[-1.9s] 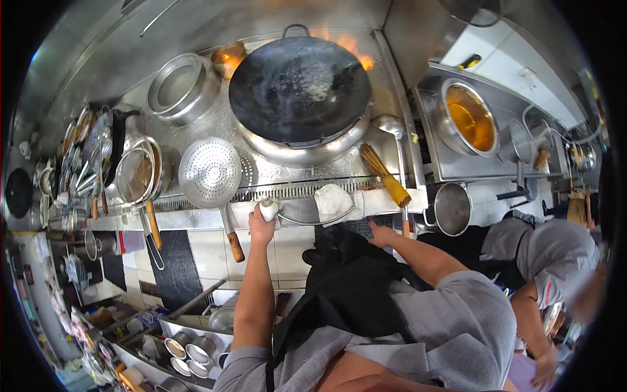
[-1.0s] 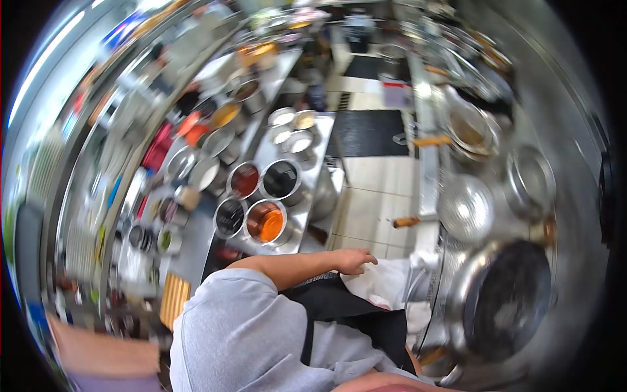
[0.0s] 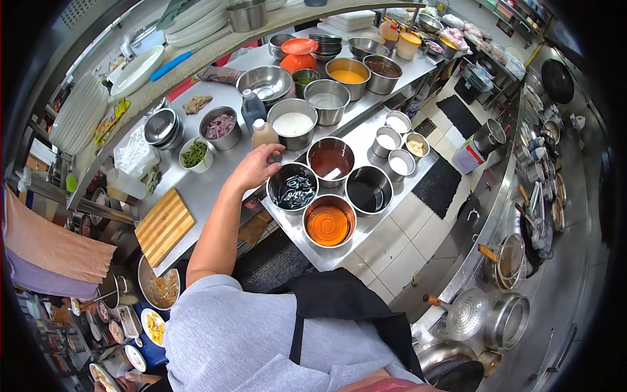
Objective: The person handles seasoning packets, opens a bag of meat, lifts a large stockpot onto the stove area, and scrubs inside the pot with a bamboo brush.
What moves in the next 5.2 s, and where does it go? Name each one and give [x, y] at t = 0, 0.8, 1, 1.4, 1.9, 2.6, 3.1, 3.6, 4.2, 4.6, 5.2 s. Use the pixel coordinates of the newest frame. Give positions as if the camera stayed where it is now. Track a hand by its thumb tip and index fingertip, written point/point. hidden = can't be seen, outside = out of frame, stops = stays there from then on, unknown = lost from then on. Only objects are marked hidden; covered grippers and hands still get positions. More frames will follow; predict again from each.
yellow seasoning packets: [112, 121] [112, 121] [120, 106] [119, 110] [119, 110] [119, 115] [114, 115] [284, 105] [426, 79] [442, 88] [452, 97]
left hand: [278, 167]/[281, 149] [120, 112]/[109, 105] [118, 117]/[114, 106] [106, 129]/[111, 112] [103, 132]/[107, 122] [107, 138]/[104, 134] [106, 136]/[103, 118] [277, 119]/[264, 106] [417, 84]/[410, 73] [438, 93]/[431, 83] [450, 105]/[437, 94]
right hand: [405, 326]/[405, 318] [424, 298]/[425, 289] [421, 298]/[422, 288] [425, 302]/[424, 293] [421, 305]/[419, 303] [410, 312]/[409, 305] [421, 309]/[422, 302] [457, 309]/[457, 298] [479, 250]/[476, 245] [483, 201]/[478, 199] [489, 156]/[480, 148]

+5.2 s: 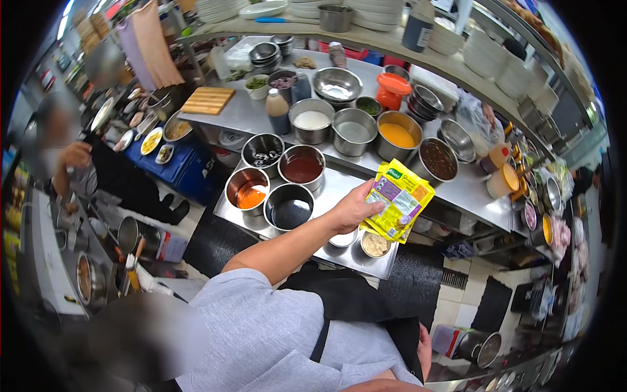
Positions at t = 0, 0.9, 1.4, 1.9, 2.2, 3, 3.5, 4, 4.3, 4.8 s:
yellow seasoning packets: [398, 200] [292, 204] [271, 228] [280, 227] [279, 224] [283, 219] [288, 208] [351, 219] [402, 208] [529, 225]
left hand: [386, 205]/[391, 186] [283, 214]/[282, 193] [266, 236]/[263, 217] [273, 236]/[271, 219] [274, 233]/[270, 216] [278, 227]/[275, 209] [282, 219]/[280, 198] [350, 230]/[344, 208] [400, 218]/[396, 197] [406, 208]/[404, 187]
right hand: [412, 336]/[417, 321] [400, 318]/[399, 309] [390, 318]/[387, 313] [399, 318]/[396, 311] [397, 317]/[394, 312] [394, 311]/[391, 307] [396, 312]/[393, 308] [418, 289]/[413, 284] [418, 224]/[416, 206] [531, 231]/[532, 230]

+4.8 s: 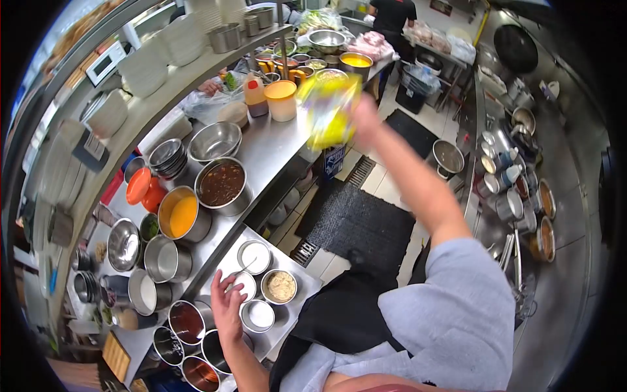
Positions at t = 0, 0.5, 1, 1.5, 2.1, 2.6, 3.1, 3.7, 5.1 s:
yellow seasoning packets: [329, 108] [368, 179] [321, 208] [295, 279] [288, 271] [288, 243] [295, 243] [295, 252] [283, 254]
left hand: [236, 290]/[219, 273] [345, 231]/[334, 217] [344, 254]/[321, 245] [289, 300]/[269, 297] [287, 284]/[283, 278] [280, 282]/[273, 277] [286, 265]/[280, 259] [296, 264]/[288, 255] [288, 266]/[274, 262]
right hand: [338, 107]/[338, 103] [370, 177]/[367, 169] [324, 201]/[314, 200] [296, 270]/[284, 269] [288, 265]/[278, 265] [292, 207]/[283, 206] [299, 228]/[286, 229] [292, 242]/[281, 242] [289, 228]/[261, 228]

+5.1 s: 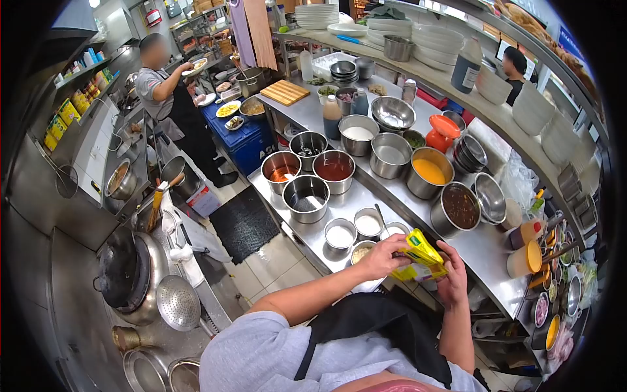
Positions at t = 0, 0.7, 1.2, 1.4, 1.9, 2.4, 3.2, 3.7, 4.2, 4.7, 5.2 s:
yellow seasoning packets: [419, 258] [402, 268] [484, 337] [503, 345] [513, 353] [519, 358] hidden hidden hidden hidden hidden
left hand: [406, 263]/[411, 250] [386, 262]/[390, 252] [486, 338]/[489, 327] [507, 343]/[511, 340] [433, 316]/[430, 311] [524, 359]/[524, 361] unknown
right hand: [446, 262]/[442, 240] [429, 368]/[434, 355] [437, 387]/[443, 379] outside outside outside unknown

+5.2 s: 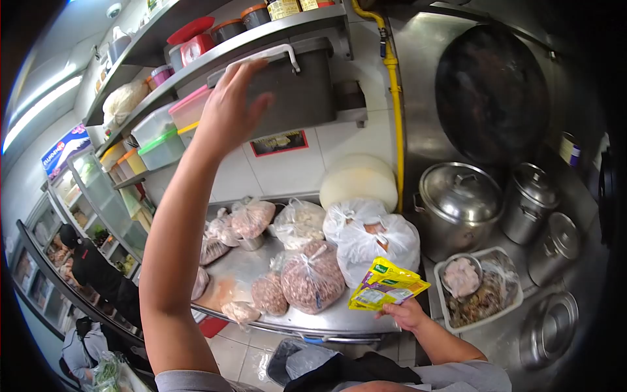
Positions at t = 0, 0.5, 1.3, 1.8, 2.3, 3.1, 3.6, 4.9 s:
yellow seasoning packets: [388, 285] [384, 258] [389, 59] [276, 53] [276, 53] hidden hidden hidden
dark storage box with white handle: [279, 90] [296, 88] [310, 78] [308, 80] [303, 85] [292, 90] [298, 91] hidden
left hand: [268, 97]/[264, 60] [263, 72]/[262, 58] [257, 30]/[259, 18] [262, 57]/[264, 42] [261, 62]/[263, 47] [268, 50]/[261, 39] [272, 62]/[265, 45] [208, 326]/[195, 306]
right hand: [385, 306]/[379, 291] [387, 268]/[379, 260] [385, 63]/[385, 42] [316, 48]/[310, 37] [313, 55]/[304, 47] [279, 70]/[282, 59] [298, 58]/[295, 32] [285, 63]/[280, 41]

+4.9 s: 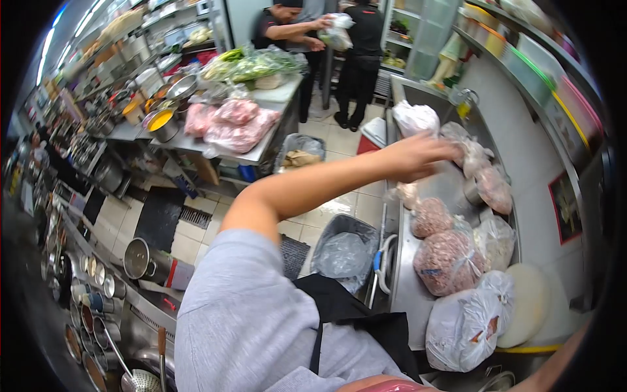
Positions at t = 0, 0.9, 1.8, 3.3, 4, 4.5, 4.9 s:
left hand: [437, 171]/[459, 157] [172, 259]/[173, 257] [182, 254]/[181, 258] [134, 220]/[135, 219] [134, 228]/[135, 225] [137, 228]/[137, 226] [141, 243]/[140, 242]

